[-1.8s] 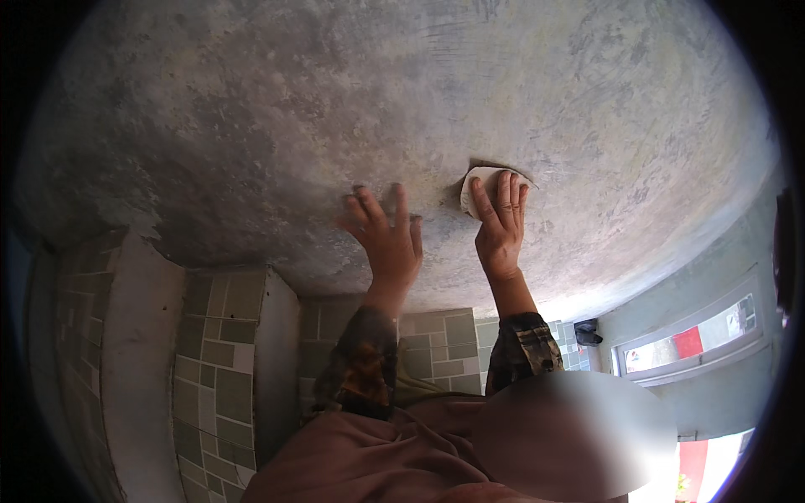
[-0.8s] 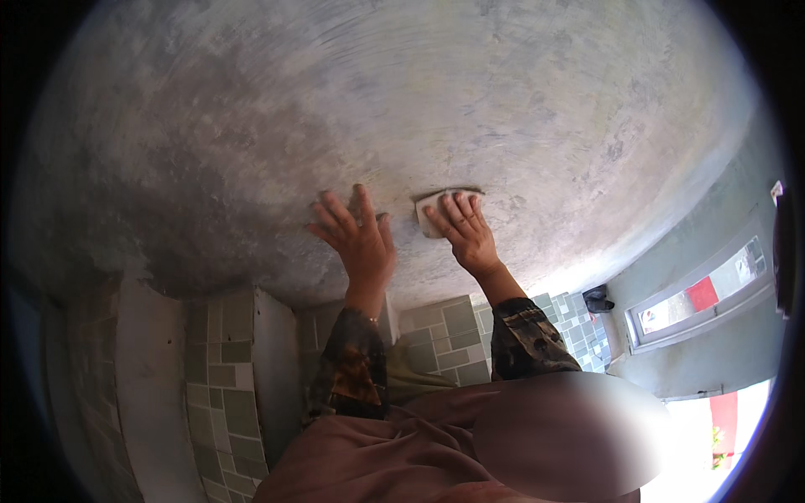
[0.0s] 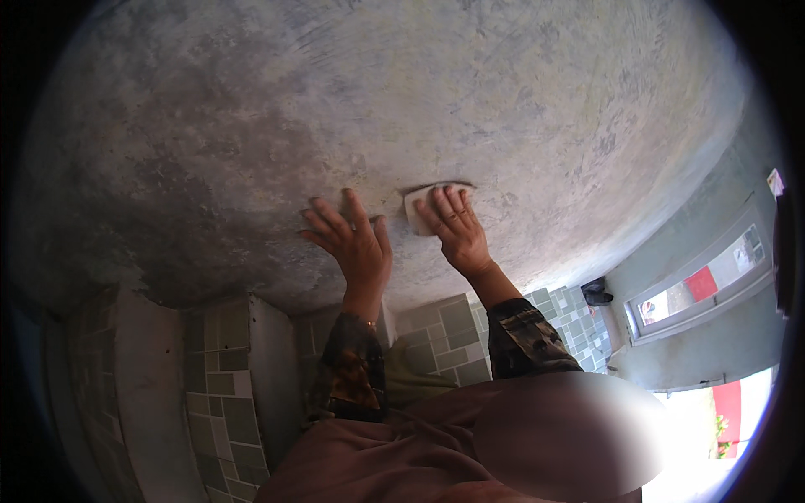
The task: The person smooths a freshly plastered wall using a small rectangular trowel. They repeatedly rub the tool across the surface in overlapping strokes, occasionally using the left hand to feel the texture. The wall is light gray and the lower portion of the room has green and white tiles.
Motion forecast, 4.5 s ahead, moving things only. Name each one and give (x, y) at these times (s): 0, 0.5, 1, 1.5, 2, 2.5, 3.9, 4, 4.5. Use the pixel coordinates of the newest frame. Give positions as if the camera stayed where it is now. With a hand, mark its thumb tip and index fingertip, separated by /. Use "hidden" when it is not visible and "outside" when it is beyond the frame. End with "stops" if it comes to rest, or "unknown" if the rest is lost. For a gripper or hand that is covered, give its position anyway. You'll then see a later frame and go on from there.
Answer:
small sandpaper sheet: (436, 207) (443, 218) (437, 217) (454, 194) (457, 193) (451, 179) (401, 235) (400, 246) (400, 264)
right hand: (448, 226)/(425, 208) (453, 226)/(427, 210) (448, 227)/(420, 214) (460, 201)/(431, 182) (461, 207)/(428, 193) (453, 198)/(423, 182) (422, 250)/(397, 239) (419, 257)/(394, 248) (419, 273)/(396, 263)

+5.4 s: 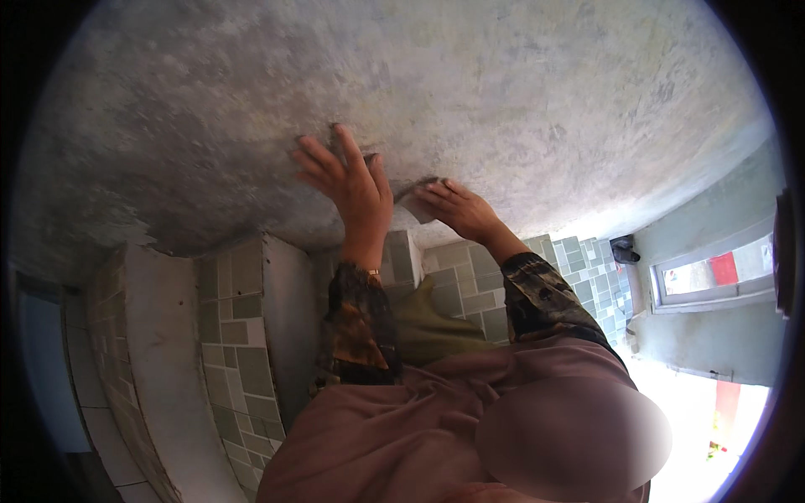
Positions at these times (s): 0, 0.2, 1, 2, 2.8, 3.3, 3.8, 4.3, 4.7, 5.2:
small sandpaper sheet: (421, 201) (433, 204) (435, 178) (402, 203) (420, 173) (414, 194) (412, 183) (359, 116) (345, 56) (316, 55)
left hand: (378, 154)/(339, 124) (378, 154)/(339, 125) (401, 174)/(391, 162) (404, 196)/(404, 196) (426, 181)/(428, 178) (418, 194)/(418, 193) (421, 185)/(417, 178) (421, 123)/(381, 105) (416, 76)/(368, 34) (375, 91)/(347, 53)
right hand: (440, 214)/(420, 198) (450, 215)/(429, 197) (452, 176)/(435, 151) (425, 130)/(429, 93) (428, 132)/(430, 97) unknown

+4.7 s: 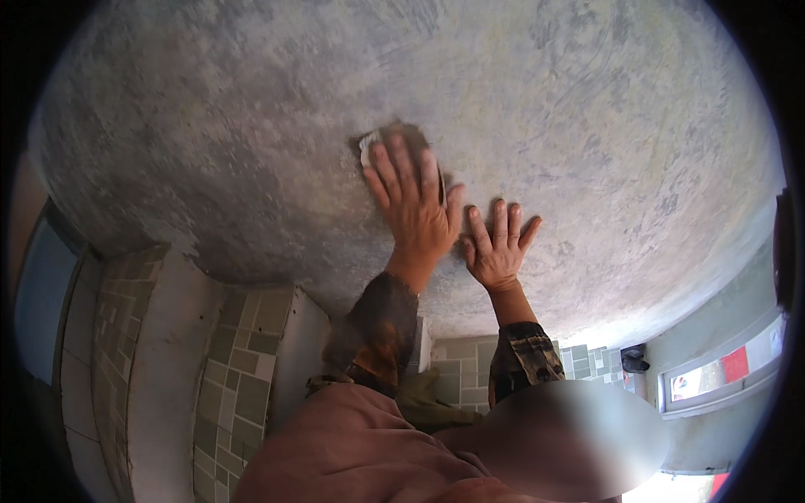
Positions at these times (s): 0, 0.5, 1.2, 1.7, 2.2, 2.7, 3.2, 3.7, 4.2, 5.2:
small sandpaper sheet: (400, 160) (377, 151) (365, 223) (349, 185) (390, 235) (444, 251) (453, 249) (447, 277) (428, 295) (445, 292)
left hand: (453, 187)/(421, 146) (419, 193)/(402, 156) (402, 234)/(379, 200) (399, 213)/(383, 178) (416, 260)/(409, 233) (432, 276)/(451, 254) (455, 274)/(467, 248) (433, 288)/(460, 273) (416, 308)/(447, 295) (434, 312)/(459, 294)
right hand: (462, 233)/(466, 208) (461, 233)/(464, 208) (461, 235)/(464, 209) (463, 234)/(464, 210) (508, 211)/(522, 178) (514, 210)/(527, 176) (509, 210)/(522, 179) (503, 211)/(515, 181) (500, 211)/(513, 183) (485, 265)/(484, 245)

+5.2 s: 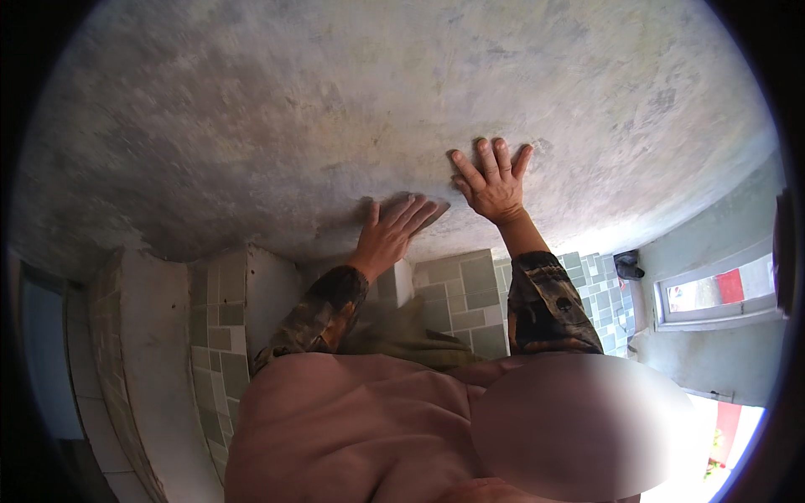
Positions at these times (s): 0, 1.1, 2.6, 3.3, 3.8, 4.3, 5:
small sandpaper sheet: (411, 214) (384, 241) (388, 239) (378, 248) (385, 248) (385, 248) (394, 247)
left hand: (405, 238)/(427, 214) (392, 253)/(406, 230) (389, 254)/(398, 231) (384, 262)/(395, 238) (388, 263)/(399, 238) (392, 263)/(402, 239) (395, 261)/(406, 239)
right hand: (451, 177)/(444, 154) (451, 177)/(443, 154) (455, 204)/(428, 190) (453, 204)/(427, 191) stops

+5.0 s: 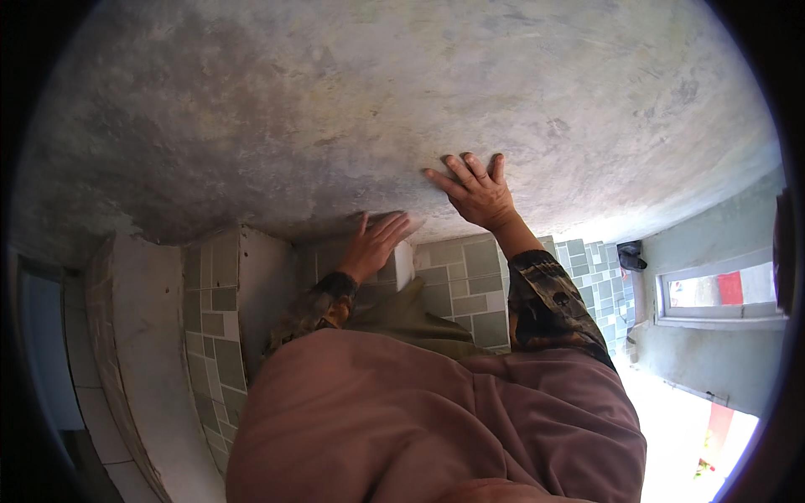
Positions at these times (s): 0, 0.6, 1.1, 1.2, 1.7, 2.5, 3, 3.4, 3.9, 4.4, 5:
small sandpaper sheet: (395, 228) (370, 234) (353, 238) (355, 237) (321, 216) (358, 213) (361, 223) (373, 224) (352, 236) (371, 232) (347, 237)
left hand: (396, 243)/(407, 220) (373, 250)/(376, 223) (358, 253)/(361, 230) (362, 252)/(363, 228) (338, 242)/(324, 227) (370, 212)/(372, 225) (372, 217)/(375, 228) (379, 221)/(381, 220) (354, 232)/(362, 227) (364, 227)/(371, 224) (346, 228)/(348, 226)

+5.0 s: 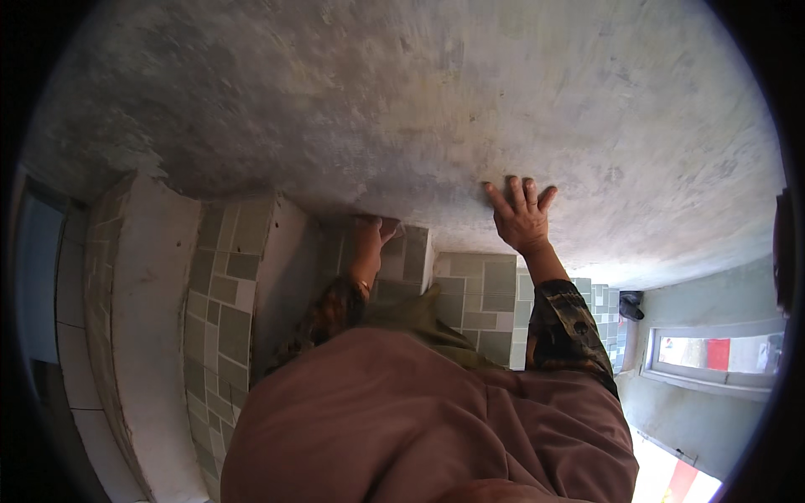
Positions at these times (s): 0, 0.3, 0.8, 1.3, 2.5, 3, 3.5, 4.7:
small sandpaper sheet: (376, 225) (396, 199) (430, 129) outside hidden hidden hidden outside
left hand: (378, 216)/(379, 214) (395, 192)/(397, 193) (429, 118)/(431, 132) outside unknown
right hand: (501, 205)/(482, 184) (496, 195)/(470, 173) (489, 143)/(456, 94) (478, 55)/outside unknown

